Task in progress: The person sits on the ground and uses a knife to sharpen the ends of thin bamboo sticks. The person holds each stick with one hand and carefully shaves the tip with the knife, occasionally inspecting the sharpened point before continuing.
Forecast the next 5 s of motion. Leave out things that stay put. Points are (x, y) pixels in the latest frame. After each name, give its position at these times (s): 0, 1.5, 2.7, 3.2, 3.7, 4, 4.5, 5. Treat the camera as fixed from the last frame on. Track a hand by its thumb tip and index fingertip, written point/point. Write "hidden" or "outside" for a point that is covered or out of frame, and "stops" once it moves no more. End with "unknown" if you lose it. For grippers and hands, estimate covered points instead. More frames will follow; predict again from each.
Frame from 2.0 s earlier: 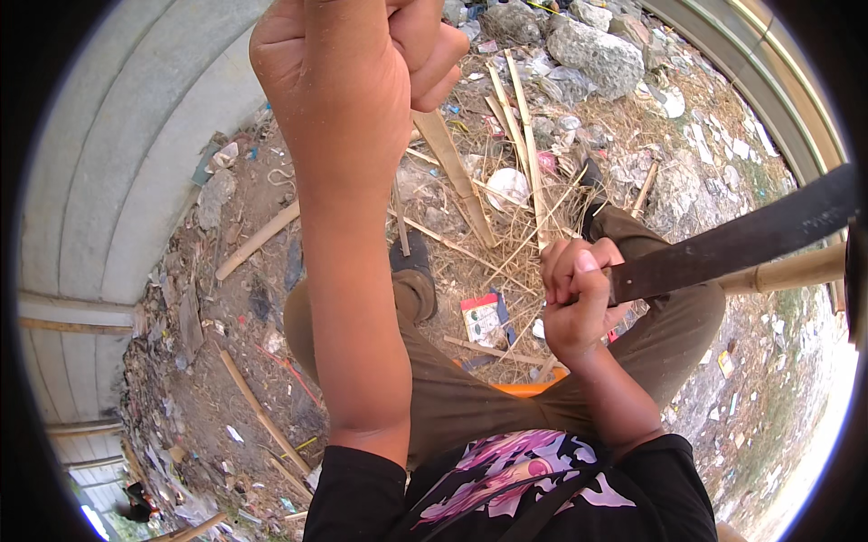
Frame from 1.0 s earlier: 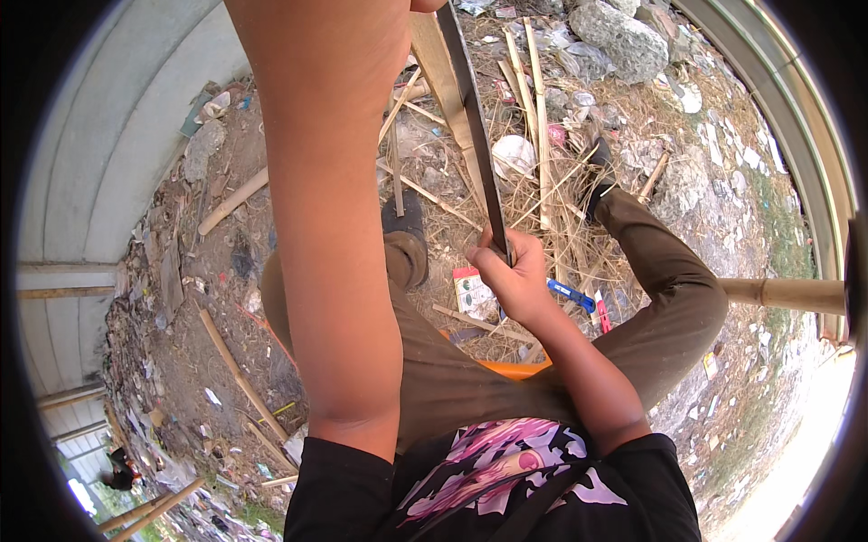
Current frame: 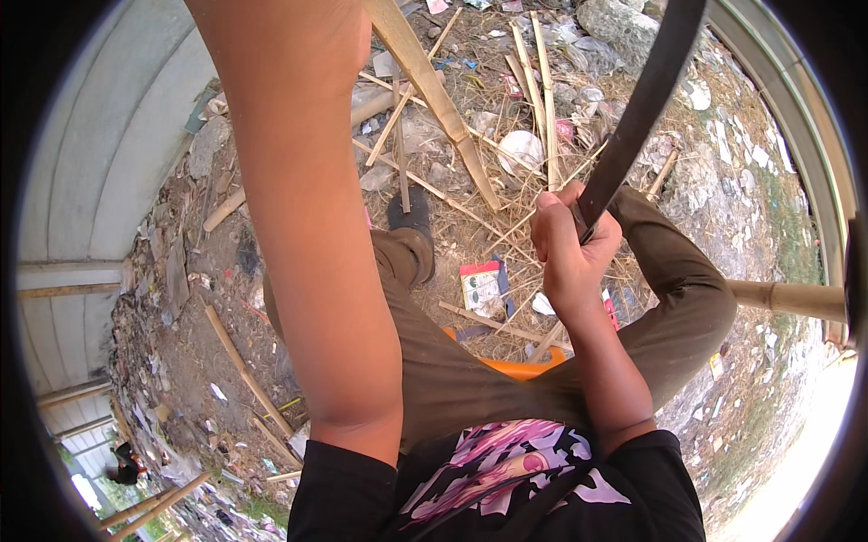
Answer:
long flat bamboo strip: (407, 61) (390, 59) (400, 70) (368, 157) (345, 243) (335, 288) (440, 340) (459, 264)
machete with wooden handle: (632, 133) (528, 164) (510, 276) (518, 240) stops
blue utility knife: (582, 293) (582, 293) (582, 293) (590, 299) (562, 242) (597, 270) (614, 289) (638, 274)
right hand: (538, 199)/(549, 233) (506, 228)/(514, 247) (509, 273)/(515, 285) (544, 270)/(558, 265) (557, 251)/(557, 249) (549, 154)/(508, 165) (499, 150)/(511, 176) (538, 154)/(545, 176)

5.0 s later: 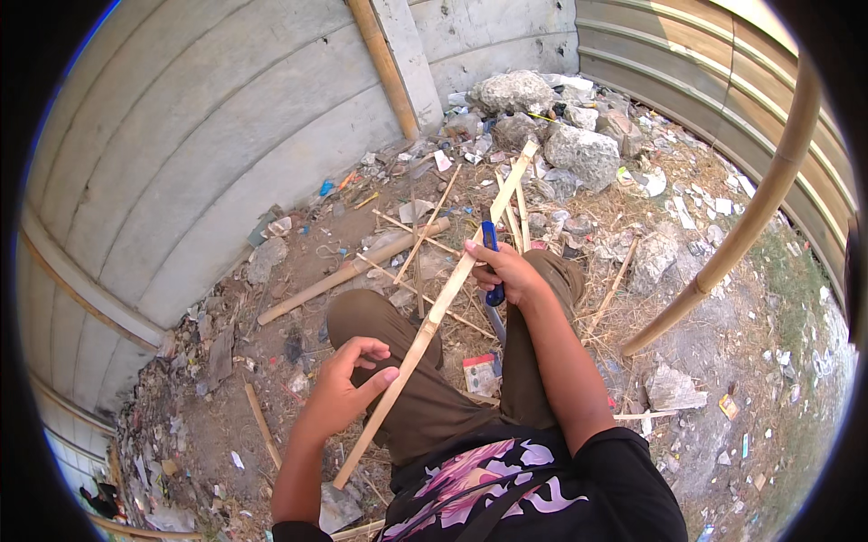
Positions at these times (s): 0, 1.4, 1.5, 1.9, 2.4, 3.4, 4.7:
long flat bamboo strip: (435, 316) (496, 320) (497, 318) (510, 326) (508, 319) (517, 317) (513, 330)
blue utility knife: (492, 263) (487, 345) (504, 337) (509, 343) (509, 335) (546, 282) (517, 345)
left hand: (394, 375)/(382, 350) (491, 356)/(492, 362) (492, 356)/(496, 358) (506, 357)/(500, 362) (502, 354)/(496, 360) (499, 370)/(498, 373) (502, 370)/(492, 376)
right hand: (469, 245)/(478, 258) (503, 361)/(520, 352) (511, 355)/(529, 347) (521, 343)/(536, 346) (525, 326)/(536, 335) (556, 287)/(566, 289) (532, 342)/(543, 355)

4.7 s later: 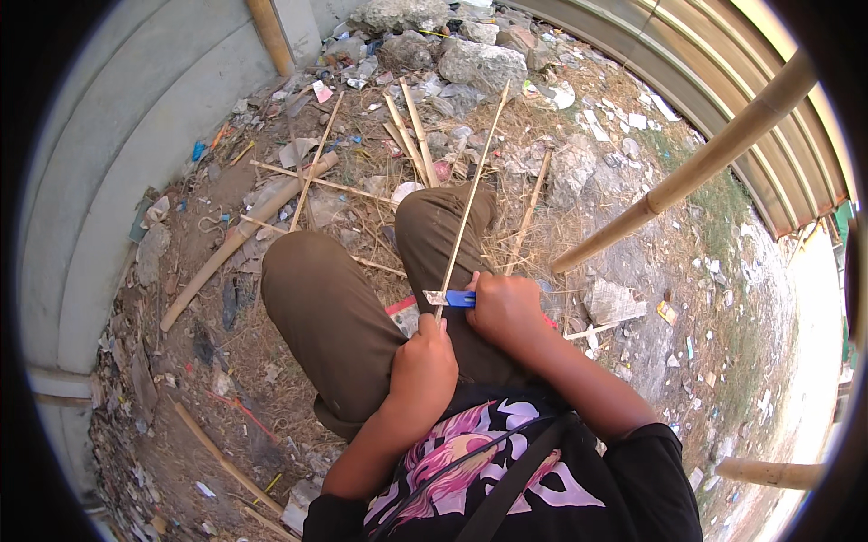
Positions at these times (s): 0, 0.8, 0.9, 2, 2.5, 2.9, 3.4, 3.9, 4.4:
long flat bamboo strip: (448, 275) (460, 268) (463, 266) (460, 263) (461, 267) (456, 260) (444, 257) (441, 252) (426, 265)
blue utility knife: (464, 298) (498, 198) (511, 184) (469, 311) (467, 322) (465, 313) (457, 294) (456, 278) (446, 271)
left hand: (447, 327)/(436, 335) (450, 346)/(437, 354) (448, 349)/(436, 356) (446, 339)/(444, 351) (449, 338)/(447, 352) (446, 335)/(445, 348) (439, 332)/(438, 346) (439, 316)/(442, 331) (434, 311)/(433, 324)
right hand: (472, 284)/(486, 296) (514, 209)/(518, 213) (523, 197)/(527, 201) (478, 291)/(494, 307) (473, 300)/(488, 311) (472, 286)/(485, 303) (464, 269)/(475, 285) (463, 254)/(476, 271) (449, 251)/(460, 270)

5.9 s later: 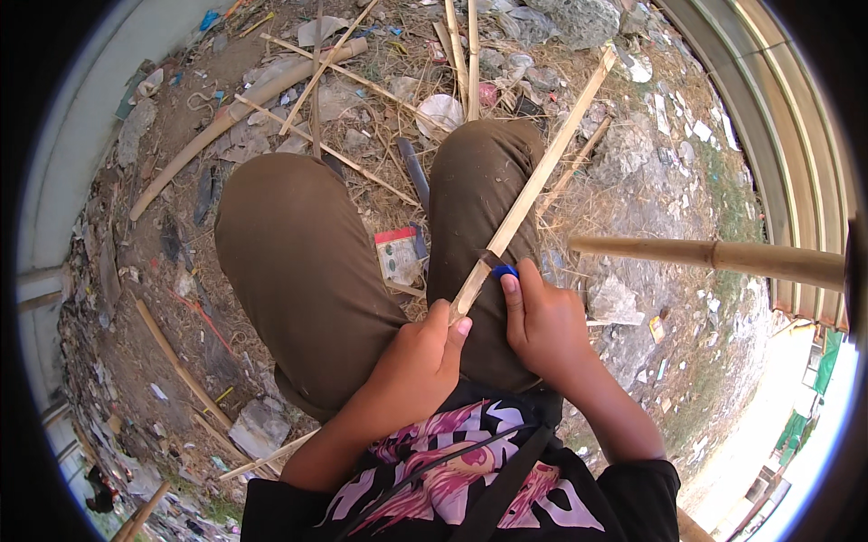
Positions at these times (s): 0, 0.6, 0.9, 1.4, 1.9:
blue utility knife: (507, 274) (502, 260) (509, 255) (505, 251) (488, 276)
left hand: (468, 322)/(453, 335) (460, 320)/(443, 329) (450, 343)/(445, 349) (452, 342)/(447, 350) (454, 337)/(447, 349)
right hand: (507, 280)/(522, 290) (505, 268)/(520, 275) (509, 261)/(524, 272) (511, 257)/(524, 278) (500, 272)/(517, 288)

